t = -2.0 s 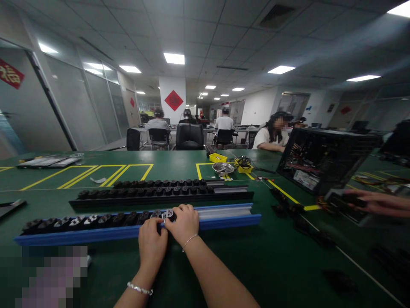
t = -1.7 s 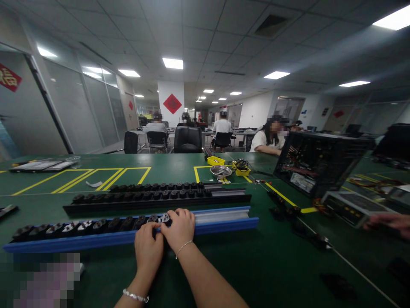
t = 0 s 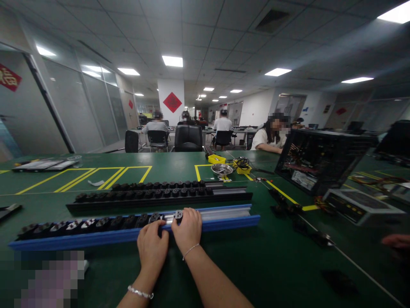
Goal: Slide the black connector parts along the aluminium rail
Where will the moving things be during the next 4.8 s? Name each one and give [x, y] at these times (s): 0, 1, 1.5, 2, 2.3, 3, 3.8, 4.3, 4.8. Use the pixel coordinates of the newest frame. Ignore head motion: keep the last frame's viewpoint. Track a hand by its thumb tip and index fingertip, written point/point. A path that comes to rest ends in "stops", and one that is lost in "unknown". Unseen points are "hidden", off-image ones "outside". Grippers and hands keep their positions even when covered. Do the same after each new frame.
black connector part: [179, 216] [185, 215] [185, 215] [187, 214] [188, 214] [199, 214] [208, 213] [211, 213] [215, 212]
left hand: [163, 230]/[164, 223] [172, 233]/[177, 224] stops
right hand: [177, 218]/[180, 212] [185, 218]/[187, 212] [185, 218]/[188, 211] [186, 217]/[189, 211] [188, 218]/[190, 210] [199, 216]/[200, 209] [207, 216]/[208, 210] [211, 215]/[213, 210] [214, 215]/[216, 209]

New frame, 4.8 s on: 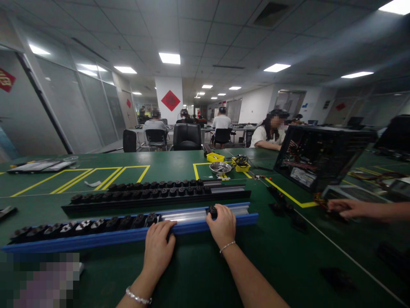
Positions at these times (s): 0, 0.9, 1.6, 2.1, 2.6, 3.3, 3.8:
black connector part: [213, 211] [216, 211] [219, 211] [222, 210] [224, 210] [228, 210] [230, 210]
right hand: [212, 214]/[214, 207] [216, 214]/[217, 208] [218, 213]/[220, 208] [222, 212]/[223, 208] [224, 212]/[225, 207] [227, 212]/[229, 207] [229, 211]/[230, 207]

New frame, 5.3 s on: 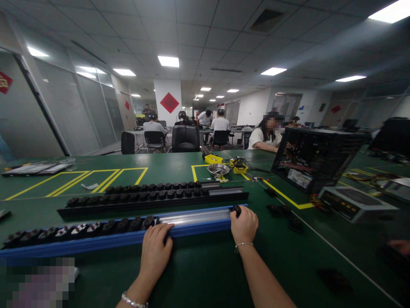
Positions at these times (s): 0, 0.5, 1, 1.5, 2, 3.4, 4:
black connector part: [237, 210] [240, 210] [242, 210] [245, 210] [248, 209] [261, 209] [268, 206]
right hand: [236, 212]/[238, 208] [238, 212]/[240, 208] [240, 211]/[242, 207] [244, 211]/[246, 207] [247, 211]/[248, 206] [260, 209]/[262, 206] [266, 208]/[270, 206]

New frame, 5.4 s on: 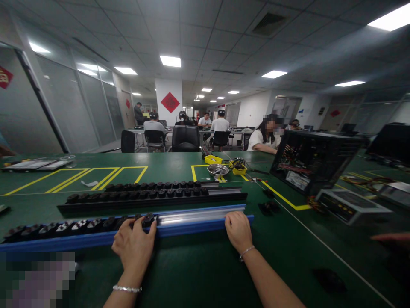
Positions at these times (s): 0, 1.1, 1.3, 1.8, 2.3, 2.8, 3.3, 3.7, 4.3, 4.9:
black connector part: [149, 221] [155, 220] [155, 220] [156, 220] [157, 220] [158, 219] [160, 219] [162, 219] [166, 218] [167, 218]
left hand: [152, 221]/[143, 219] [153, 222]/[150, 219] [152, 222]/[149, 218] [156, 222]/[150, 219] [156, 222]/[151, 219] [157, 223]/[152, 219] [158, 223]/[154, 219] [158, 224]/[156, 219] [161, 225]/[158, 219] [162, 226]/[160, 219]

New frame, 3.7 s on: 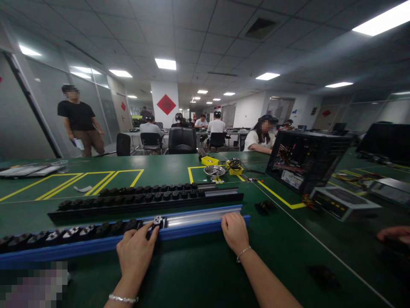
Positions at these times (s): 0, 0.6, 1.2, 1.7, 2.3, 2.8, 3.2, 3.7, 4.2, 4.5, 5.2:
black connector part: [158, 222] [162, 221] [163, 221] [165, 221] [169, 221] [172, 220] [175, 220] [177, 219] [178, 219] [179, 219] [186, 218]
left hand: [154, 228]/[151, 222] [157, 229]/[154, 223] [158, 230]/[156, 223] [160, 230]/[158, 223] [163, 231]/[162, 223] [166, 233]/[167, 223] [169, 235]/[171, 223] [170, 236]/[172, 223] [165, 238]/[171, 223] stops
right hand: [225, 217]/[223, 223] [225, 217]/[223, 223] [225, 217]/[223, 223] [225, 217]/[223, 223] [225, 217]/[223, 222] [225, 218]/[223, 223] [225, 217]/[223, 222] [200, 220]/[198, 214] [174, 222]/[179, 213] [177, 219]/[180, 216] [185, 218]/[187, 217]

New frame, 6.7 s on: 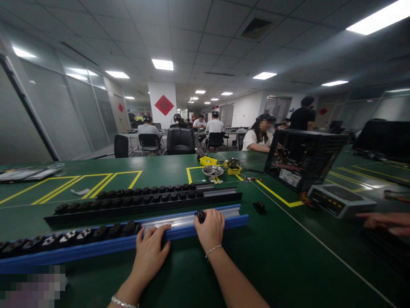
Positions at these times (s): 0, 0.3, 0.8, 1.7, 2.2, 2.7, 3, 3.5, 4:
black connector part: [201, 216] [203, 216] [205, 215] [209, 215] [211, 214] [214, 214] [215, 214] stops
right hand: [201, 216]/[203, 215] [202, 216]/[205, 215] [205, 216]/[207, 214] [208, 215]/[210, 215] [210, 215]/[213, 214] [213, 214]/[215, 213] [214, 214]/[217, 213] stops

